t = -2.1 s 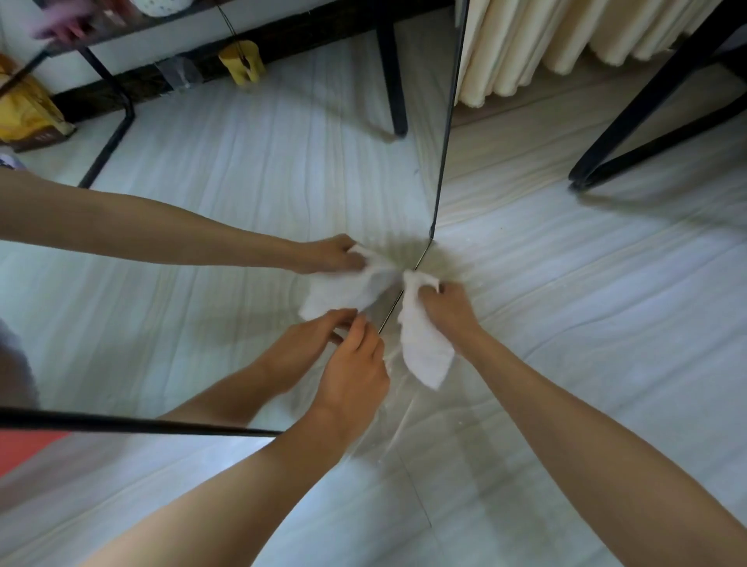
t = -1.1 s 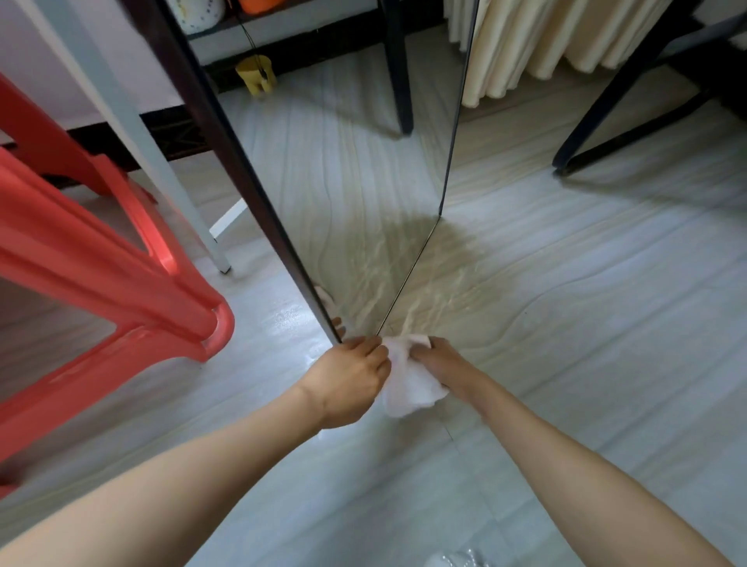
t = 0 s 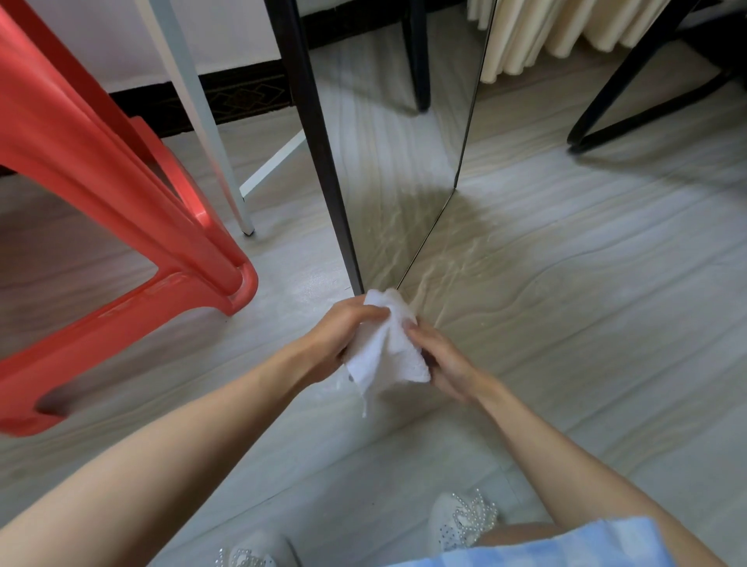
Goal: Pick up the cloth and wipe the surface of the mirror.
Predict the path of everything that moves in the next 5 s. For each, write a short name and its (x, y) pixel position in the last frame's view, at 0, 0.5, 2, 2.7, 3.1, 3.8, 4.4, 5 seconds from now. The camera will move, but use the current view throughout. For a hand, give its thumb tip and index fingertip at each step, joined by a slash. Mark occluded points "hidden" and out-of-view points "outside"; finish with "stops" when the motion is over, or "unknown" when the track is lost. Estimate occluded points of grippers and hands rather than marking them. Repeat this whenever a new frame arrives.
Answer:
white cloth: (384, 345) (403, 261) (369, 348) (396, 290) (390, 315) (408, 308) (386, 280) (382, 221)
left hand: (390, 315)/(397, 314) (333, 275)/(341, 278) (346, 249)/(374, 268) (364, 300)/(357, 256) (338, 339)/(343, 296) (359, 306)/(372, 285) (337, 288)/(362, 256) (311, 273)/(351, 222)
right hand: (398, 323)/(378, 321) (401, 245)/(408, 233) (374, 326)/(373, 326) (409, 281)/(422, 265) (394, 305)/(394, 286) (419, 295)/(414, 280) (397, 272)/(397, 247) (375, 230)/(406, 185)

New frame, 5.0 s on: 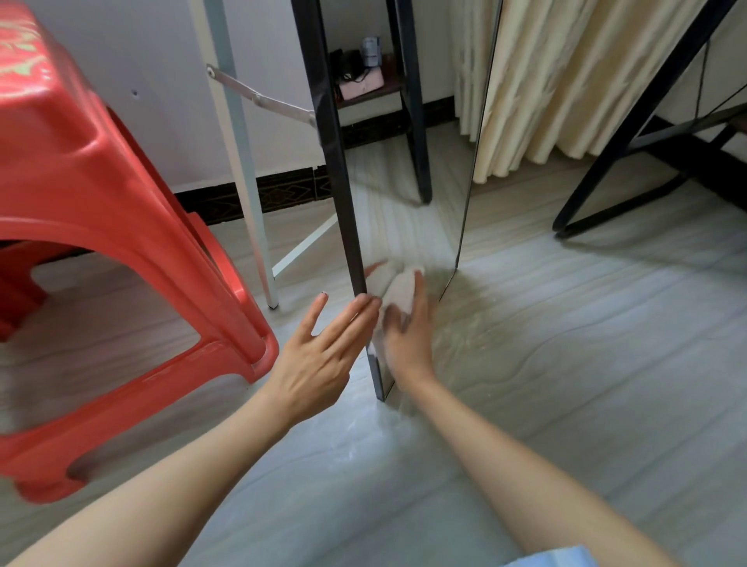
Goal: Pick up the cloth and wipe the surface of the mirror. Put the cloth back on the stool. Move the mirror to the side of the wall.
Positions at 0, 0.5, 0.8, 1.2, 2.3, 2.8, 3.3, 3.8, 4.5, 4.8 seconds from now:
white cloth: (397, 299) (378, 371) (385, 408) (390, 429) hidden hidden hidden hidden hidden hidden
left hand: (337, 341)/(371, 300) (332, 354)/(369, 312) (336, 363)/(368, 323) (312, 394)/(353, 347) unknown
right hand: (390, 305)/(414, 269) (397, 363)/(406, 337) (394, 383)/(392, 383) (398, 401)/(389, 396) unknown

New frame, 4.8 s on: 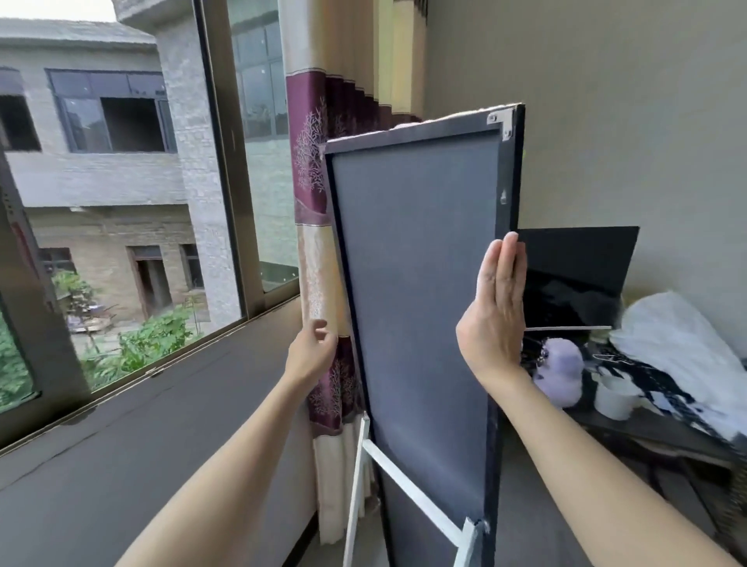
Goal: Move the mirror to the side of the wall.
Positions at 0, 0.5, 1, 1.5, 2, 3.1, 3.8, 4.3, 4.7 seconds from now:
black-framed standing mirror: (426, 345) (478, 323) (480, 306) (476, 296) (511, 299) outside hidden hidden hidden
left hand: (329, 332)/(326, 320) (418, 281)/(358, 271) (420, 303)/(376, 294) (398, 281)/(393, 293) (429, 274)/(427, 291) outside unknown
right hand: (499, 300)/(508, 238) (569, 262)/(621, 226) (555, 290)/(609, 270) (569, 308)/(570, 320) (619, 314)/(617, 326) unknown

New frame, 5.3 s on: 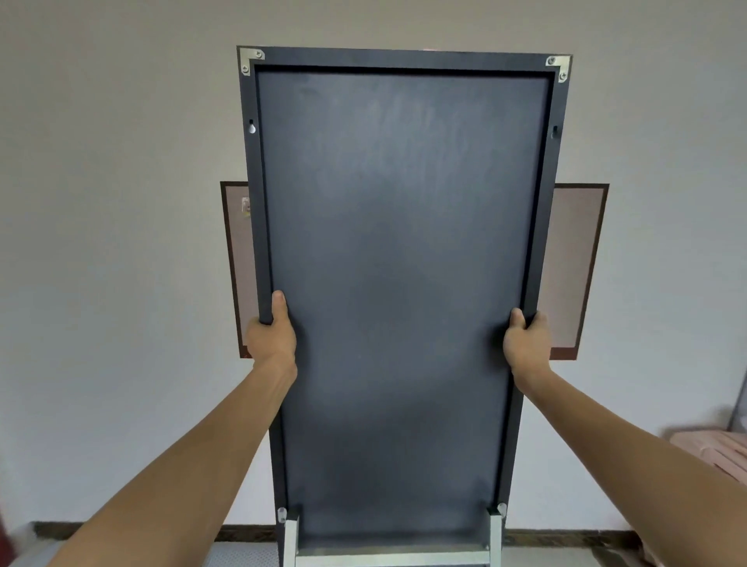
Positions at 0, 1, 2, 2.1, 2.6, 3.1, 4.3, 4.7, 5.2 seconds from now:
black-framed standing mirror: (399, 321) (393, 288) (408, 290) (404, 290) (382, 293) (398, 295) (395, 290) (386, 289) (400, 288)
left hand: (277, 290)/(272, 313) (327, 282)/(329, 294) (350, 284)/(350, 295) (344, 287)/(346, 299) (328, 292)/(324, 298) (348, 295)/(345, 297) (340, 291)/(335, 294) (329, 293)/(323, 298) (345, 288)/(339, 292)
right hand: (521, 309)/(518, 317) (460, 291)/(462, 296) (462, 298)/(462, 304) (459, 298)/(459, 305) (436, 287)/(439, 294) (453, 294)/(454, 297) (452, 296)/(458, 300) (441, 291)/(445, 295) (454, 295)/(458, 300)

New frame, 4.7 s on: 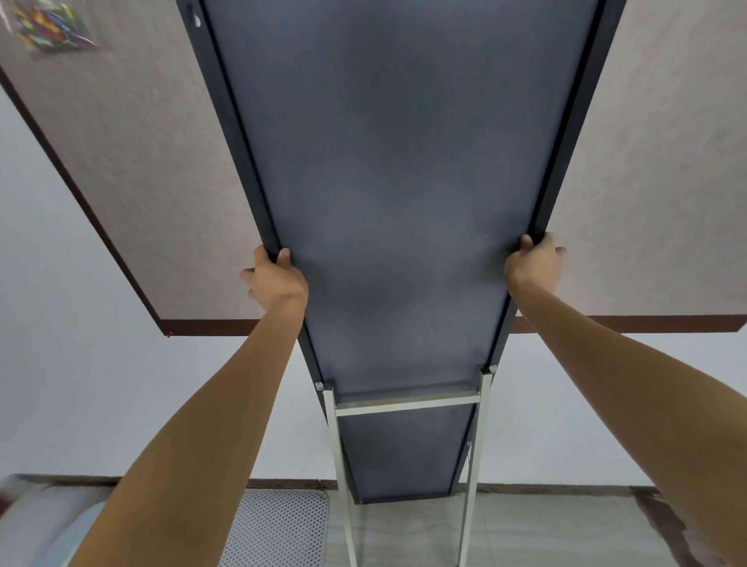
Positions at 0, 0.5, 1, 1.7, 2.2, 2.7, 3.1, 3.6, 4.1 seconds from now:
black-framed standing mirror: (406, 234) (436, 230) (429, 227) (421, 285) (418, 298) (417, 299) (419, 296) (427, 274) (446, 244)
left hand: (279, 249)/(270, 253) (314, 235)/(304, 239) (365, 259)/(320, 234) (410, 327)/(397, 282) (400, 328)/(392, 292) (404, 327)/(392, 292) (395, 335)/(393, 298) (399, 322)/(404, 277) (412, 297)/(418, 244)
right hand: (532, 237)/(537, 242) (559, 244)/(564, 251) (547, 238)/(552, 248) (482, 392)/(500, 364) (477, 404)/(491, 374) (476, 400)/(490, 377) (477, 400)/(496, 375) (497, 370)/(515, 358) (502, 328)/(507, 332)

